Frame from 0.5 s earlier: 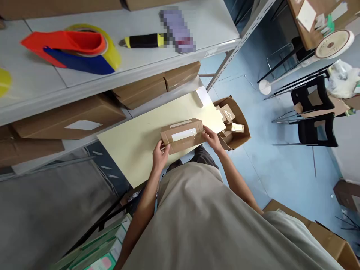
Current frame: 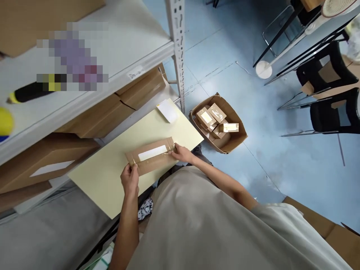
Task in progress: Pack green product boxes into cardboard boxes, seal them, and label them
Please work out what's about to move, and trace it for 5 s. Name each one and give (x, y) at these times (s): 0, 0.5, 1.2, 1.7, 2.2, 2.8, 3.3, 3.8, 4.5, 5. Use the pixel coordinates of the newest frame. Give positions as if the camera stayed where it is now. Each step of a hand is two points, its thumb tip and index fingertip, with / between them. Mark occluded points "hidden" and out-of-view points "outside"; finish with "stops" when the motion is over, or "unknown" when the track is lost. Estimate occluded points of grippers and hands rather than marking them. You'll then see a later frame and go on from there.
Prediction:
small sealed cardboard box with white label: (151, 155) (214, 134) (224, 141) (223, 136) (220, 134) (220, 134) hidden hidden hidden hidden
left hand: (137, 163)/(137, 163) (209, 134)/(205, 127) (220, 138)/(218, 136) (222, 134)/(219, 132) unknown
right hand: (168, 152)/(171, 149) (233, 132)/(229, 131) (235, 138)/(234, 140) (232, 135)/(231, 136) (229, 135)/(230, 136) (214, 136)/(213, 138) (159, 218)/(160, 203) outside outside outside

